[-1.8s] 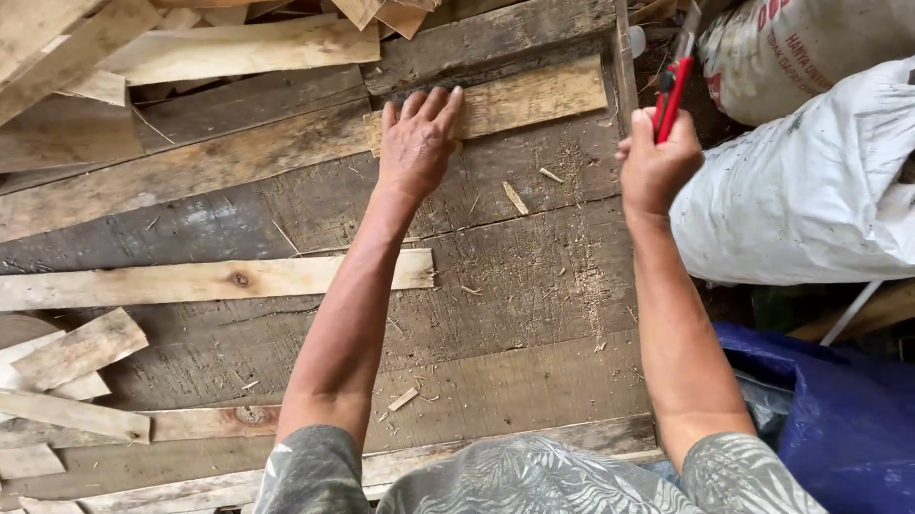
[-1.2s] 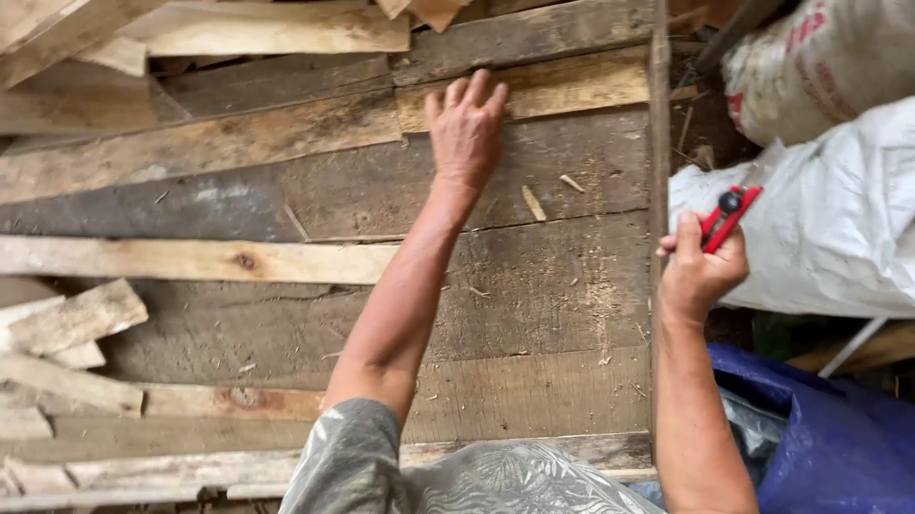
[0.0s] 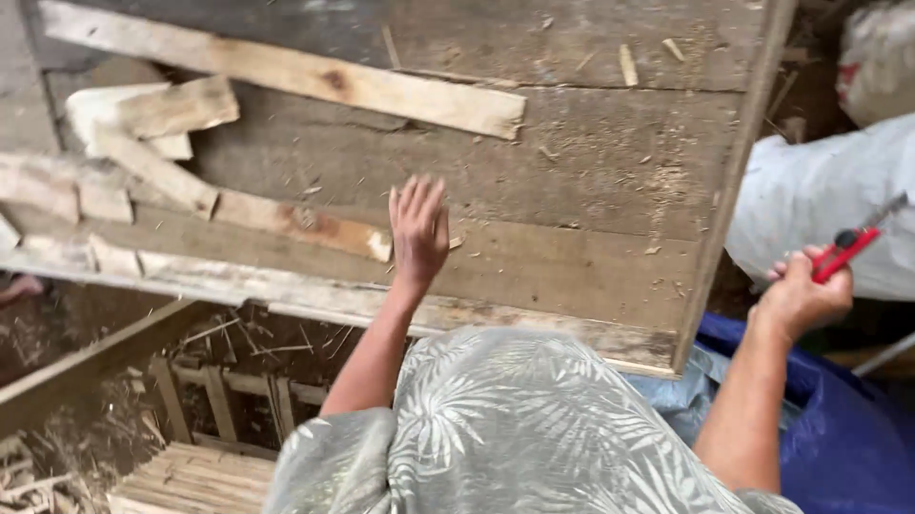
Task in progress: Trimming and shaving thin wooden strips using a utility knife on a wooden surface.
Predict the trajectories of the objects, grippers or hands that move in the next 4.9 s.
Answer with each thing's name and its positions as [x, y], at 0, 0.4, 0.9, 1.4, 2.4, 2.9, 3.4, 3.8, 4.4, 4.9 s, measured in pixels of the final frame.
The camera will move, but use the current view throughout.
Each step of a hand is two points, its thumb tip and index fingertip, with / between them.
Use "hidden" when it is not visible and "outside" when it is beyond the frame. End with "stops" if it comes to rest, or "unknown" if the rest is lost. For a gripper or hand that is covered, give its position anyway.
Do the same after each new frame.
red utility knife: [849, 248] [728, 255] [415, 248] [400, 234] [353, 239] [293, 253] [226, 245] [232, 243] [503, 317] [599, 377]
medium tan wooden strip with whitish patch: hidden outside outside outside outside outside outside [254, 165] [371, 273] [607, 209]
left hand: [440, 208]/[443, 183] [371, 284]/[350, 264] [334, 269]/[309, 251] [325, 274]/[299, 252] [147, 245]/[127, 233] [24, 215]/[2, 223] outside [166, 255]/[172, 244] [221, 257]/[211, 249] [447, 258]/[452, 219]
right hand: [797, 258]/[812, 250] [695, 260]/[703, 261] [416, 258]/[416, 252] [406, 252]/[407, 242] [352, 252]/[352, 251] [287, 271]/[291, 268] [219, 259]/[224, 251] [214, 233]/[227, 233] [471, 320]/[493, 310] [579, 354]/[602, 358]

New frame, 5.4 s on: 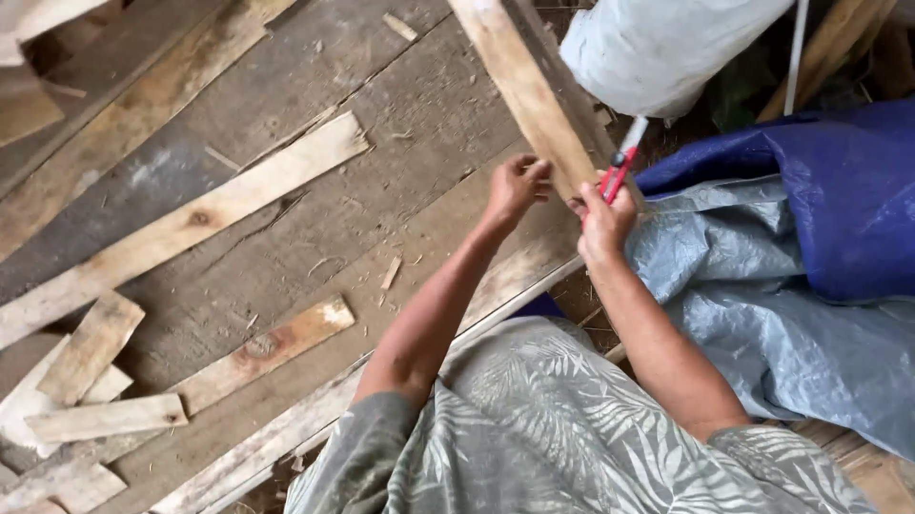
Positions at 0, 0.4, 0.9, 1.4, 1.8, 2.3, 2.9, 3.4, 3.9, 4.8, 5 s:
red utility knife: [618, 171] [653, 161] [660, 147] [486, 165] [283, 87] [346, 293] [336, 217] [346, 192] [334, 194] [404, 230] [436, 224]
medium tan wooden strip with whitish patch: [522, 86] [531, 73] [515, 71] [339, 159] [152, 157] stops
long wooden strip with reddish knot: [179, 400] [179, 400] [179, 400] [179, 400] [179, 400] [179, 400] [178, 372] [182, 362] [151, 372] stops
medium speckled brown wooden strip: [71, 485] [71, 485] [71, 485] [71, 485] [71, 485] [71, 485] [71, 485] [86, 502] [34, 494] [258, 261] [270, 231]
left hand: [547, 152]/[540, 150] [552, 131]/[557, 144] [541, 151]/[541, 151] [419, 233]/[420, 230] [219, 347]/[190, 360] [188, 351]/[166, 402] [126, 431]/[125, 473] [127, 455]/[137, 479] [55, 479]/[62, 484] [216, 287]/[225, 265] [225, 254]/[231, 241]
right hand: [587, 175]/[604, 165] [627, 177]/[639, 162] [626, 166]/[634, 156] [477, 194]/[477, 179] [295, 126]/[284, 116] [356, 298]/[332, 284] [337, 245]/[350, 233] [351, 216]/[355, 209] [339, 219]/[336, 205] [408, 253]/[393, 242] [448, 244]/[431, 238]

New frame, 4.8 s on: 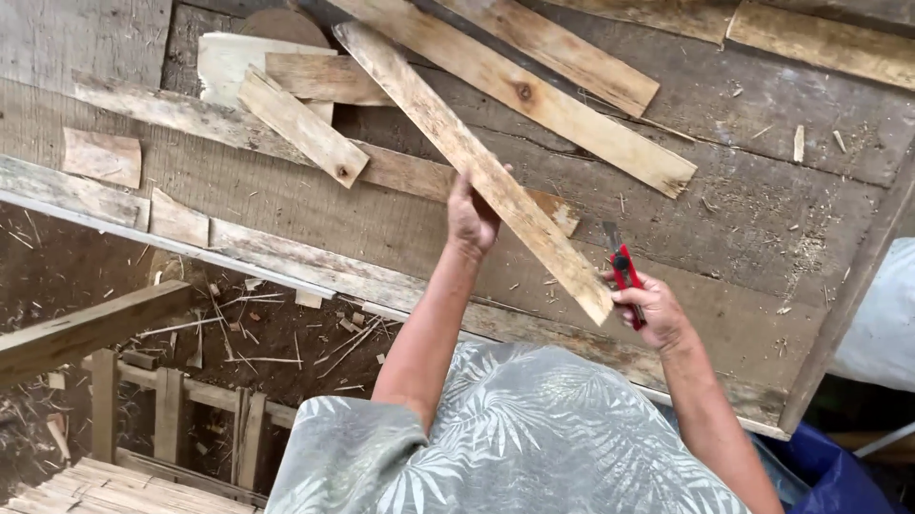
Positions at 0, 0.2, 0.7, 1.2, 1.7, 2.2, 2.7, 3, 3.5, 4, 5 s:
red utility knife: [626, 278] [645, 298] [708, 345] [738, 403] [772, 414] [903, 499] [751, 409] [731, 385] [758, 389] [766, 428] [791, 445]
medium speckled brown wooden strip: [475, 168] [514, 162] [598, 171] [727, 225] [735, 243] [724, 233] [748, 239] [734, 237] [685, 251] [759, 261] [808, 318]
left hand: [465, 164]/[479, 156] [494, 152]/[501, 146] [585, 173]/[578, 164] [759, 263]/[670, 219] [708, 259]/[701, 248] [712, 248]/[711, 235] [704, 250]/[707, 248] [704, 239]/[748, 244] [688, 240]/[673, 231] [765, 300]/[739, 265] [794, 345]/[780, 278]
right hand: [611, 295]/[604, 275] [639, 319]/[626, 300] [678, 357]/[683, 342] [716, 392]/[727, 384] [752, 405]/[754, 404] [854, 467]/[868, 473] [768, 405]/[733, 390] [704, 401]/[712, 382] [726, 405]/[739, 392] [735, 424]/[745, 421] [756, 432]/[762, 437]

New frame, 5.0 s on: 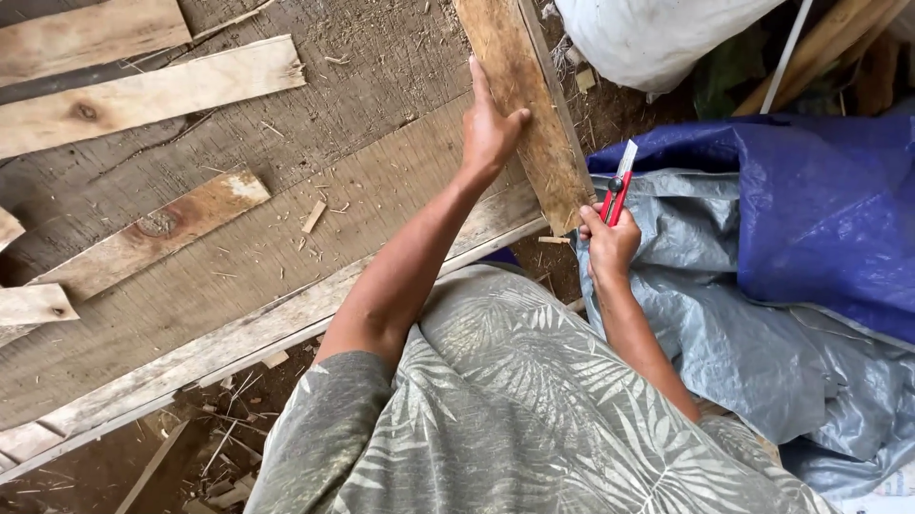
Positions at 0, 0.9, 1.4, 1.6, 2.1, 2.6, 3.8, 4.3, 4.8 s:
red utility knife: [618, 193] [621, 185] [613, 206] [558, 181] [252, 75] [256, 59] [604, 139] [680, 248] [753, 54]
medium speckled brown wooden strip: [515, 79] [499, 26] [455, 27] [321, 112] [109, 248] [102, 259] stops
long pale wooden strip with dark knot: [64, 117] [64, 117] [64, 117] [64, 117] [64, 117] [30, 146] [32, 178] [180, 146] [376, 217]
left hand: [525, 114]/[466, 60] [533, 118]/[473, 60] [493, 147]/[492, 131] [381, 186]/[387, 175] [153, 257]/[155, 256] [73, 235]/[81, 232] outside [107, 185]/[115, 168] [343, 244]/[361, 232]
right hand: [585, 206]/[593, 206] [588, 198]/[600, 197] [581, 220]/[590, 213] [532, 195]/[543, 191] [275, 94]/[269, 82] [269, 91]/[269, 80] [554, 152]/[573, 139] [642, 241]/[653, 238] [717, 54]/[755, 16]

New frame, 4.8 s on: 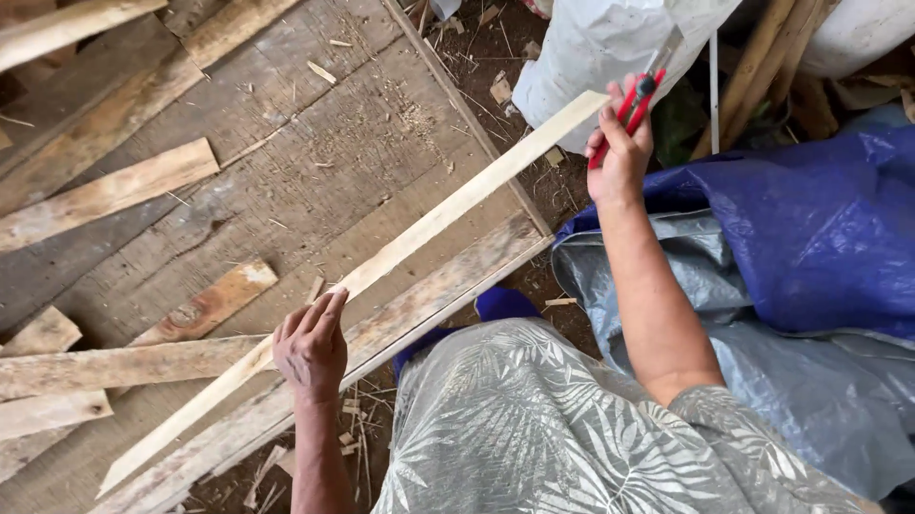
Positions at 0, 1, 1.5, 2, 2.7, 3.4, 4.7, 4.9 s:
red utility knife: [633, 107] [449, 15] hidden hidden [461, 219] [470, 214] [442, 152] [404, 111]
long pale wooden strip with dark knot: [357, 280] [461, 256] [485, 239] [469, 210] [382, 224] [391, 222] [408, 249] [419, 239]
left hand: [330, 304]/[344, 292] [459, 311]/[441, 304] [489, 244]/[469, 237] [483, 234]/[476, 237] [404, 253]/[390, 259] [409, 257]/[399, 260] [413, 251]/[402, 259] [421, 247]/[412, 251]
right hand: [602, 111]/[628, 83] [448, 37]/[452, 24] unknown

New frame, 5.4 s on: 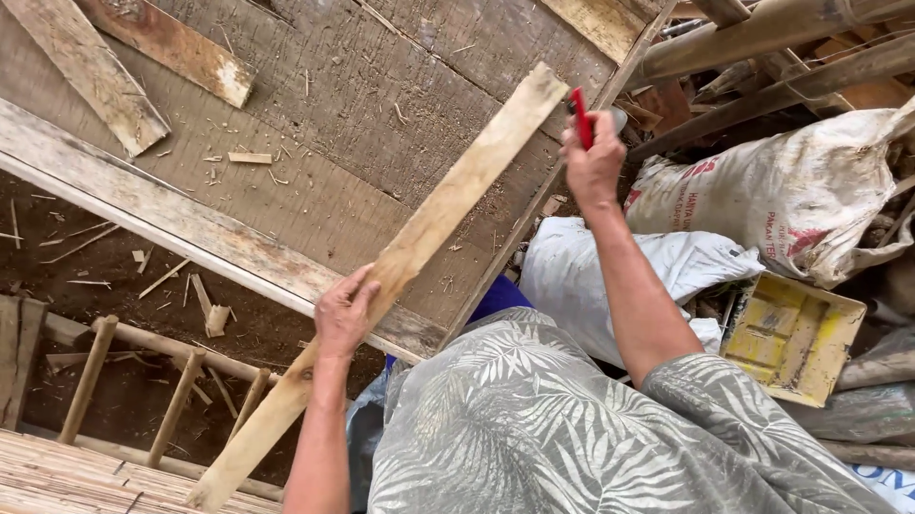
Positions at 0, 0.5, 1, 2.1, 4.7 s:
red utility knife: [580, 117] [629, 53] [618, 36] [628, 37] hidden
long pale wooden strip with dark knot: [386, 278] [439, 269] [451, 263] [460, 263] [480, 248]
left hand: [377, 284]/[372, 269] [426, 279]/[418, 263] [435, 277]/[425, 259] [444, 281]/[432, 263] [455, 286]/[443, 255]
right hand: [571, 132]/[574, 122] [615, 72]/[632, 65] [603, 64]/[624, 45] [609, 50]/[619, 41] unknown

